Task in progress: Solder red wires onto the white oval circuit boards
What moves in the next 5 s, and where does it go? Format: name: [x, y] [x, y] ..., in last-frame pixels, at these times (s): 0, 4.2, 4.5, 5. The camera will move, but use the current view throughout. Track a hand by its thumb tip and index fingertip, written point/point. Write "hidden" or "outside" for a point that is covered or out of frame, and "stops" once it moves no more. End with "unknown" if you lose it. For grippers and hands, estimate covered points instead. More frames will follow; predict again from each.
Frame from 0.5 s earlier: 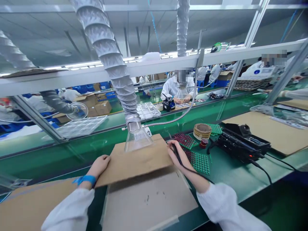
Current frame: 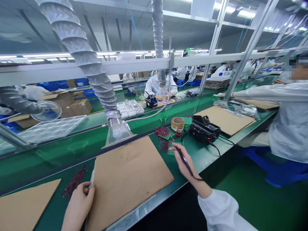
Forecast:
brown cardboard sheet: [129, 180] [117, 147] stops
left hand: [93, 184]/[90, 186] [132, 156]/[131, 160] [131, 157]/[130, 159] [131, 159]/[130, 160]
right hand: [176, 149]/[173, 144] [118, 113]/[115, 116] [117, 120]/[110, 116] [117, 118]/[113, 116]

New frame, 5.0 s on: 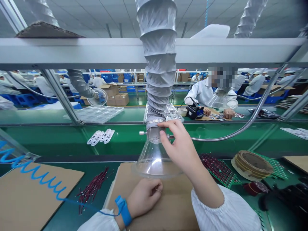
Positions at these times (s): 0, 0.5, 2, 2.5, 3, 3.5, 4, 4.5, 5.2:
left hand: [158, 193]/[157, 195] [159, 189]/[157, 193] [149, 174]/[150, 173] [156, 181]/[158, 183] [160, 185]/[166, 185] [158, 180]/[166, 172] [158, 182]/[166, 172] stops
right hand: [162, 132]/[156, 127] [160, 208]/[168, 225] [177, 171]/[182, 186] unknown

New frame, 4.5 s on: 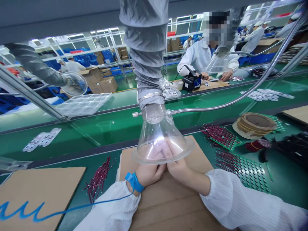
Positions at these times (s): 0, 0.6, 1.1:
right hand: [163, 144]/[153, 146] [163, 146]/[155, 140] [160, 141]/[154, 148]

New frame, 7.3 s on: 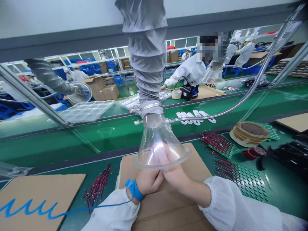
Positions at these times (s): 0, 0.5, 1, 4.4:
left hand: [164, 171]/[171, 168] [164, 169]/[170, 170] [166, 171]/[172, 170] [141, 179]/[135, 170]

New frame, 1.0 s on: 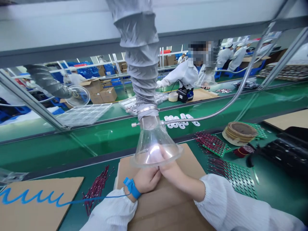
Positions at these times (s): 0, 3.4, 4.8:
white oval circuit board: hidden [150, 191] [176, 185]
white oval circuit board: hidden [147, 179] [170, 188]
left hand: [163, 171]/[169, 170] [139, 180]/[133, 172] unknown
right hand: [151, 153]/[151, 154] [183, 183]/[180, 189] [177, 200]/[168, 193]

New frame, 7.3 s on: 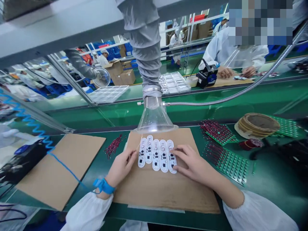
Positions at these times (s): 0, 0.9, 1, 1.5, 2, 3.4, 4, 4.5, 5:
black soldering iron: hidden outside outside outside [210, 160] [206, 166] [204, 166] [204, 166] [197, 163]
right hand: [174, 164]/[168, 152] outside/[302, 170] outside outside [204, 153]/[204, 157] [191, 158]/[192, 160] [190, 157]/[190, 160] [190, 157]/[190, 159] [187, 155]/[188, 159]

